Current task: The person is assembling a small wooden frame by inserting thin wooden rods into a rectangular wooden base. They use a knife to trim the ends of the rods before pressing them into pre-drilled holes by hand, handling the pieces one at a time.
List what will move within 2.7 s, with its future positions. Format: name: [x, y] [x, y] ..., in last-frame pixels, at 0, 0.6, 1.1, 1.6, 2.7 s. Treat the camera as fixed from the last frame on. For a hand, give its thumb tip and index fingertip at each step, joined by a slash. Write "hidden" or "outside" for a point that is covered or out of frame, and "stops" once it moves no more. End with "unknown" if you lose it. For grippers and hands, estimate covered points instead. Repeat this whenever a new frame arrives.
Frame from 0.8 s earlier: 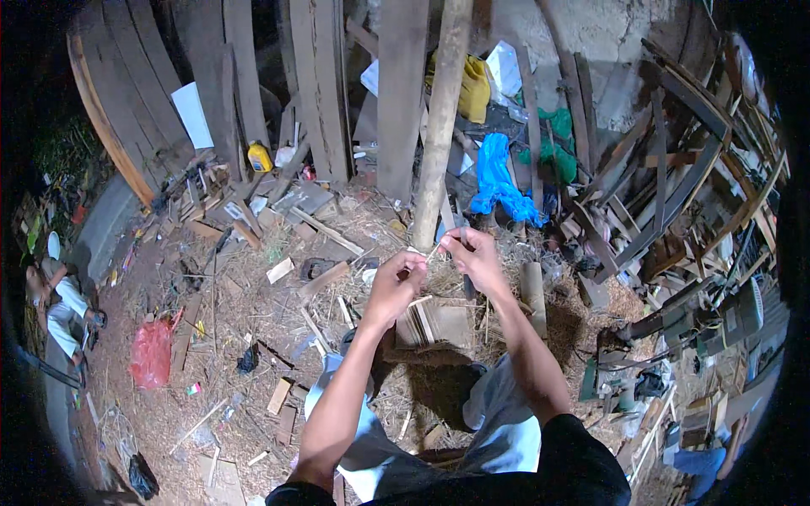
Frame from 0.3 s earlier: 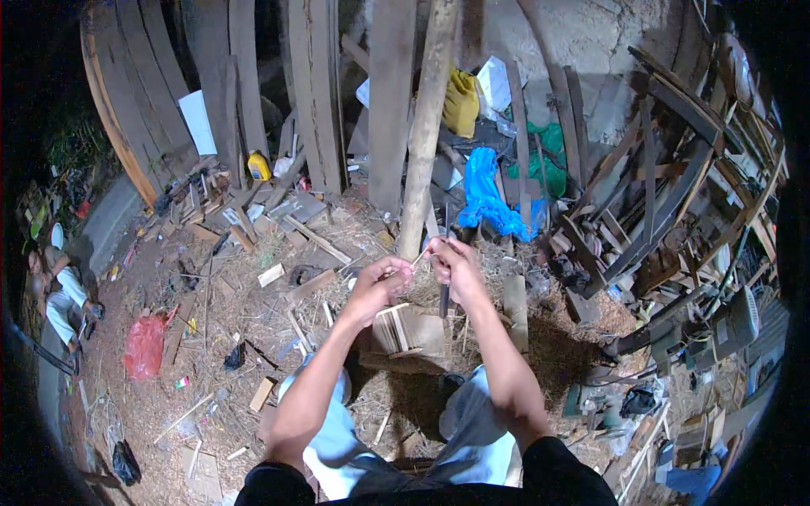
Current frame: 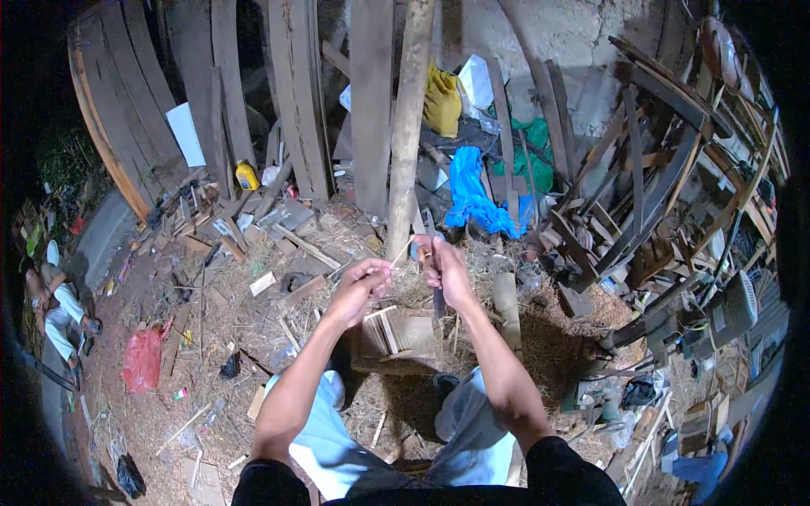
thin wooden rod: [401, 252] [411, 250] [427, 246] [471, 242] [422, 266]
short thin wooden stick: hidden hidden [399, 250] [378, 271] hidden
left hand: [387, 272]/[392, 268] [393, 274]/[395, 271] [399, 278]/[401, 272] [380, 278]/[380, 273] [402, 295]/[404, 291]
right hand: [430, 240]/[416, 241] [422, 245]/[419, 242] [415, 264]/[415, 267] [468, 253]/[461, 262] [424, 268]/[421, 273]

